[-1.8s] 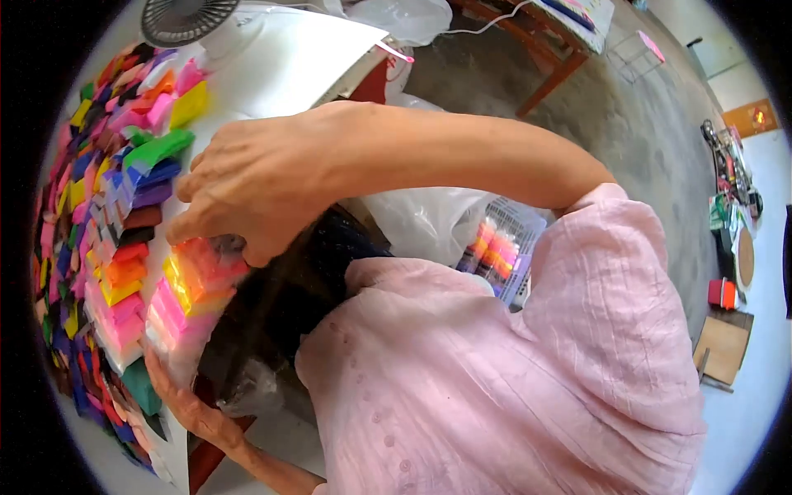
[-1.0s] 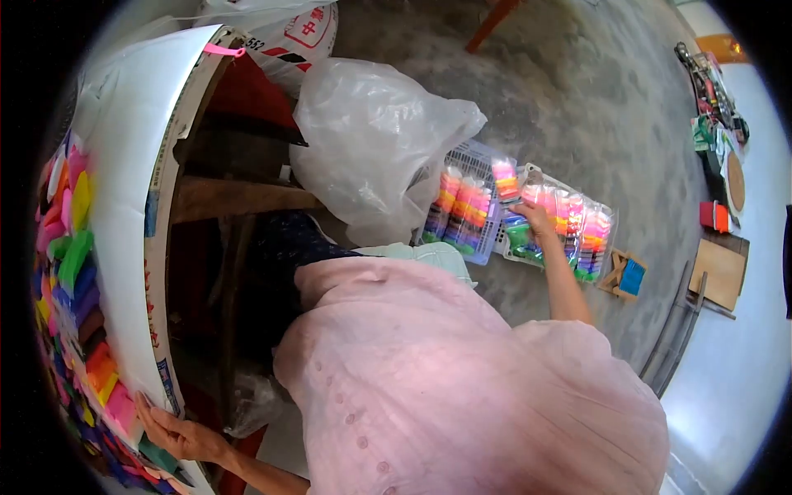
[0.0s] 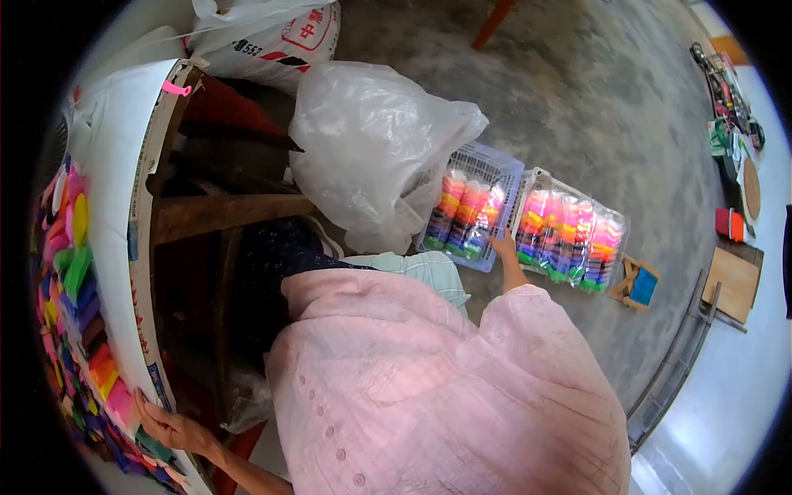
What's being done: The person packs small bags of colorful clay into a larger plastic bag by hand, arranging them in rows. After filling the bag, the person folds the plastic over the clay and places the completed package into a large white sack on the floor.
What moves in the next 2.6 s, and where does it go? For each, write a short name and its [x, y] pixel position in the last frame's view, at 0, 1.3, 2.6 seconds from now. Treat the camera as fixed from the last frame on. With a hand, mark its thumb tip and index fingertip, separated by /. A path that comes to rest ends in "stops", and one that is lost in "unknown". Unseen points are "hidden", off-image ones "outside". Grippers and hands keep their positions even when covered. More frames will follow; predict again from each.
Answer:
right hand: [485, 237]/[500, 228] [363, 167]/[360, 151] [371, 154]/[371, 146]

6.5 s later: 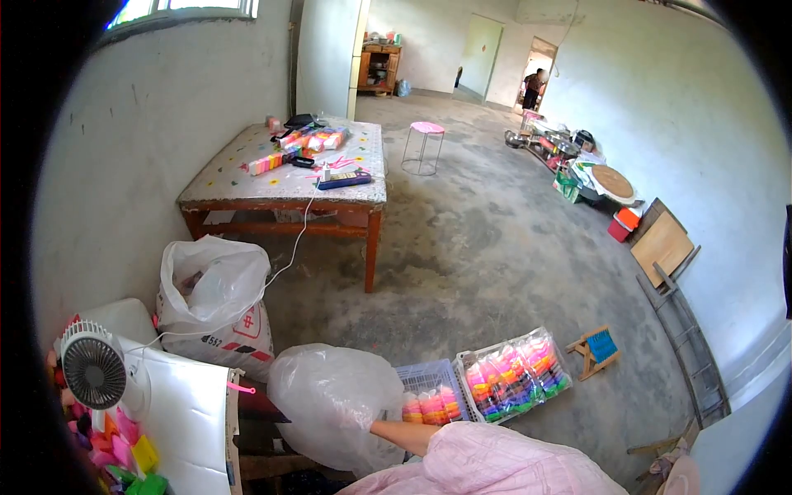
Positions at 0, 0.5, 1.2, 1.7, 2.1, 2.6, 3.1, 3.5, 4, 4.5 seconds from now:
large translucent white plastic bag: hidden hidden hidden hidden [338, 403] [339, 401] [331, 414] [340, 421] [331, 411] [330, 410]

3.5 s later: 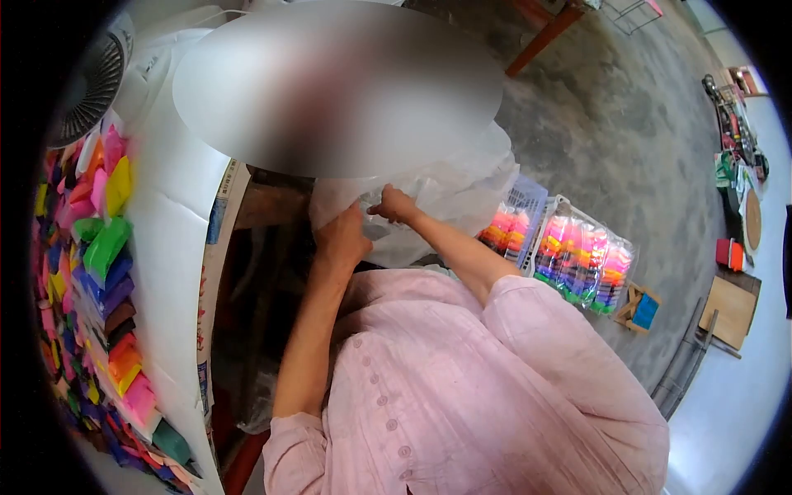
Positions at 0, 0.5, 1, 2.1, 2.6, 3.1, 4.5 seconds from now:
large translucent white plastic bag: [415, 183] [413, 167] [418, 166] [409, 177] [410, 175] [408, 169] [402, 166]
clear plastic packaging bag: [386, 208] [391, 208] [414, 208] [478, 236] [511, 179] [509, 168] [167, 327]
left hand: [366, 241]/[356, 188] [367, 242]/[353, 183] [376, 231]/[366, 186] [390, 191]/[390, 192] [398, 211]/[408, 192] [442, 225]/[443, 213] [309, 461]/[195, 350]
right hand: [370, 210]/[383, 202] [400, 190]/[402, 192] [438, 202]/[434, 192] [523, 250]/[510, 234] [568, 203]/[561, 182] [542, 197]/[532, 174] [305, 423]/[211, 430]

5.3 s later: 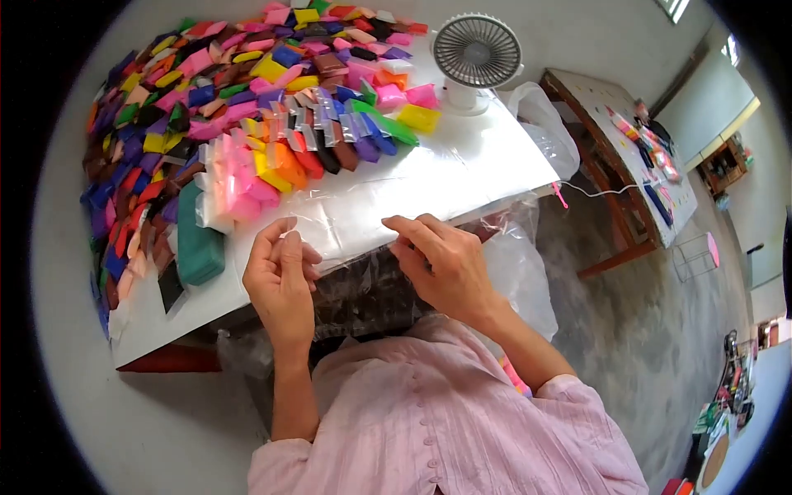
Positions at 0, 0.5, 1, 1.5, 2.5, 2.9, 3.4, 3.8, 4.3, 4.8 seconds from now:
clear plastic packaging bag: [359, 235] [334, 227] [348, 243] [354, 242] [351, 243] [352, 241] [353, 249] [351, 243] stops
left hand: [293, 233]/[297, 222] [263, 248]/[242, 226] [348, 264]/[317, 232] [339, 257]/[303, 228] [315, 245]/[268, 221] [311, 244]/[265, 220] [308, 233]/[253, 221] [305, 243]/[262, 220] [321, 251]/[291, 220] [359, 251]/[357, 210]
right hand: [400, 252]/[394, 228] [383, 241]/[370, 219] [378, 247]/[364, 213] [376, 248]/[385, 202] [381, 236]/[417, 185] [370, 243]/[408, 188] [370, 254]/[408, 194] [368, 248]/[404, 189] [384, 230]/[410, 185] [374, 232]/[391, 196]

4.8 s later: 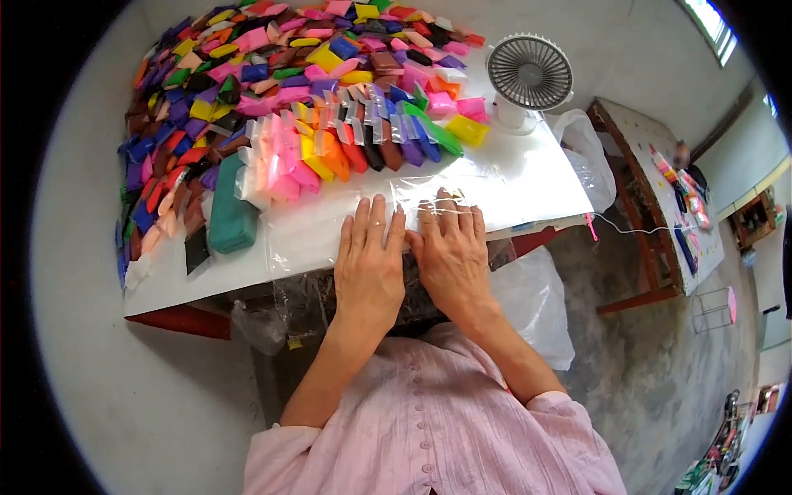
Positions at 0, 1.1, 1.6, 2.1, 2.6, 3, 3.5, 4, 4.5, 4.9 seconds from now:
clear plastic packaging bag: [386, 238] [357, 231] [355, 226] [353, 225] [354, 221] [350, 229] [350, 238] [350, 237] [351, 234] [354, 231]
blue and green clay packets: [437, 139] [437, 139] [434, 140] [429, 135] [433, 128] [452, 125] [453, 221] [454, 215] [463, 201] [460, 197]
left hand: [390, 249]/[395, 210] [406, 246]/[407, 213] [410, 247]/[412, 202] [411, 248]/[415, 201] [409, 241]/[420, 194] [410, 238]/[423, 188] [407, 238]/[424, 175] [409, 236]/[417, 196] [408, 241]/[421, 200] [428, 244]/[436, 214]
right hand: [408, 233]/[429, 201] [460, 183]/[470, 169] [441, 150]/[449, 136] [407, 134]/[446, 138] [425, 131]/[451, 137] [440, 121]/[468, 122] [444, 224]/[471, 201] [444, 226]/[478, 207] [452, 216]/[486, 204] [452, 213]/[483, 203]

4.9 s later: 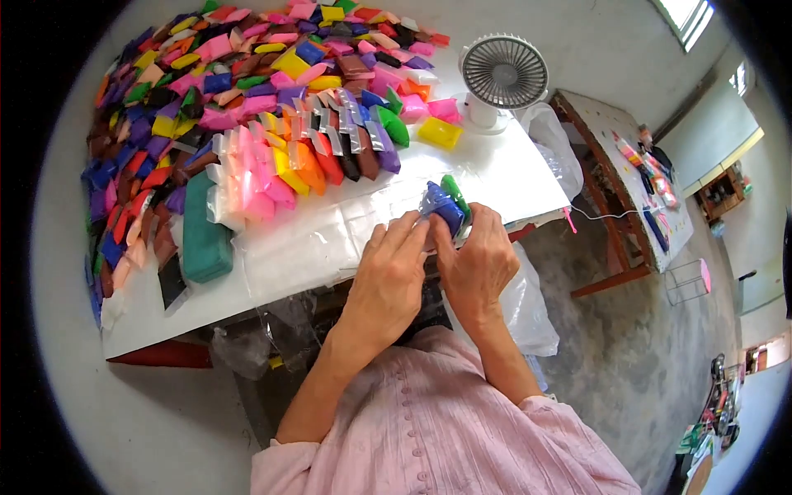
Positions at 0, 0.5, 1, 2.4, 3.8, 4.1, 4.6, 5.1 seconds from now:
brown and purple clay packets: [377, 158] [377, 158] [377, 158] [374, 156] [455, 229] [451, 230] [434, 225] [421, 204]
left hand: [419, 254]/[424, 223] [435, 245]/[433, 206] [434, 250]/[432, 210] [430, 250]/[431, 203] [414, 244]/[437, 203] [402, 236]/[424, 201] [402, 228]/[410, 197] [398, 234]/[396, 214]
right hand: [438, 220]/[469, 208] [448, 226]/[476, 206] [450, 229]/[475, 205] [364, 150]/[393, 153] [456, 235]/[461, 221] [450, 237]/[465, 221] [430, 251]/[465, 218] [420, 227]/[450, 215]

